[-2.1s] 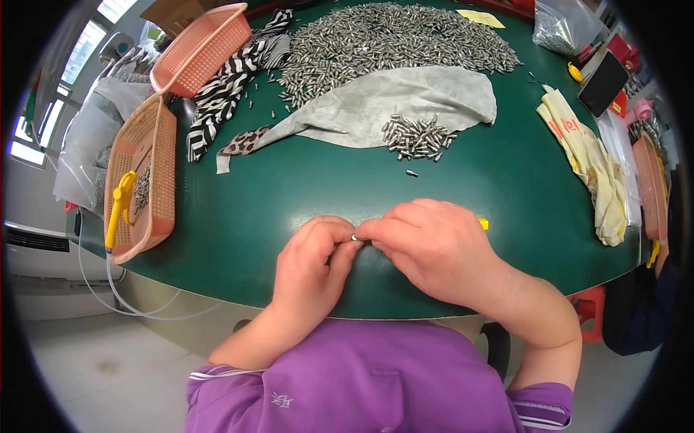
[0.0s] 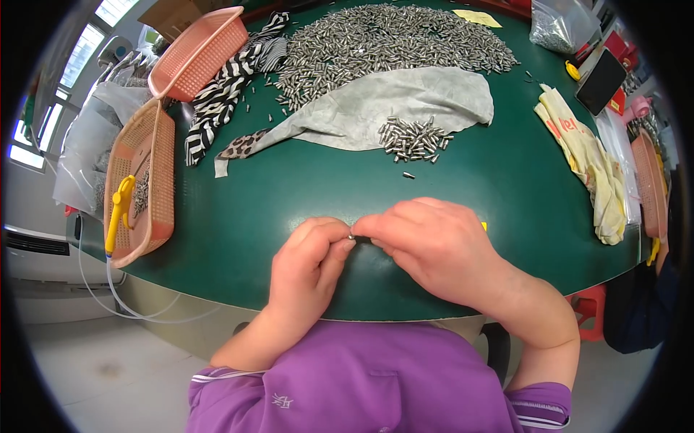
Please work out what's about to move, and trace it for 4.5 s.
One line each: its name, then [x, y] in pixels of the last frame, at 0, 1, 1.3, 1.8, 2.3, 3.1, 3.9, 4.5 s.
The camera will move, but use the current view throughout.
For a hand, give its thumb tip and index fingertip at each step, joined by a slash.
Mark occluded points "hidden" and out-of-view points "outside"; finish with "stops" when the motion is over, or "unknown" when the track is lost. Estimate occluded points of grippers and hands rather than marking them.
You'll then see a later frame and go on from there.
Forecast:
yellow utility knife: [484, 226] [484, 223] [485, 223] [489, 220] [481, 226] [484, 225] [450, 209] [424, 197]
right hand: [385, 243]/[371, 231] [382, 245]/[366, 230] [385, 245]/[373, 235] [386, 238]/[372, 224] [380, 246]/[368, 234] [381, 244]/[369, 232] [413, 181]/[402, 164] [397, 201]/[397, 179]

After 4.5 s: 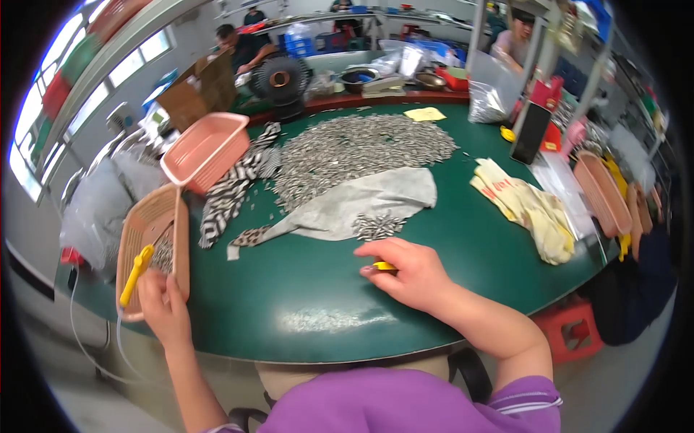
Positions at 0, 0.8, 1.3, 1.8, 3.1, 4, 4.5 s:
yellow utility knife: [384, 266] [361, 271] [369, 272] [366, 299] [369, 282] [424, 252] [386, 278]
left hand: [170, 276]/[165, 277] [239, 313]/[232, 298] [227, 313]/[224, 303] [230, 317]/[228, 310] [233, 314]/[227, 314] [299, 299]/[301, 282] [345, 289]/[351, 271]
right hand: [366, 272]/[363, 257] [347, 277]/[339, 254] [354, 278]/[345, 260] [357, 305]/[348, 290] [357, 284]/[354, 272] [366, 265]/[366, 257] [363, 280]/[361, 270]

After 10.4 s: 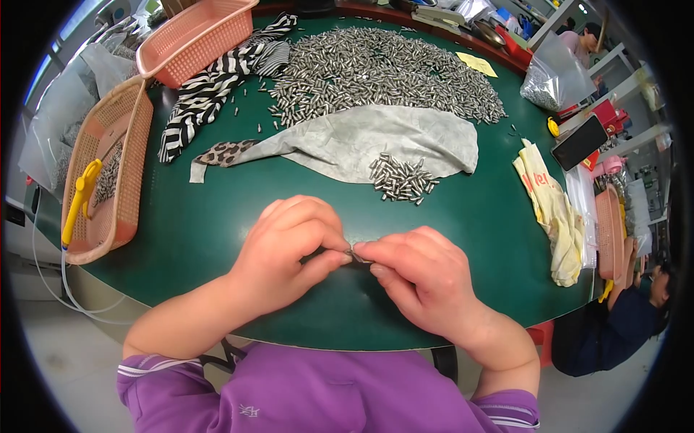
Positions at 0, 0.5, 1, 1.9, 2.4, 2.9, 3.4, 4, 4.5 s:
yellow utility knife: [362, 260] [463, 254] [361, 259] [397, 249] [366, 255] [459, 255] [361, 258] [361, 260] [363, 255]

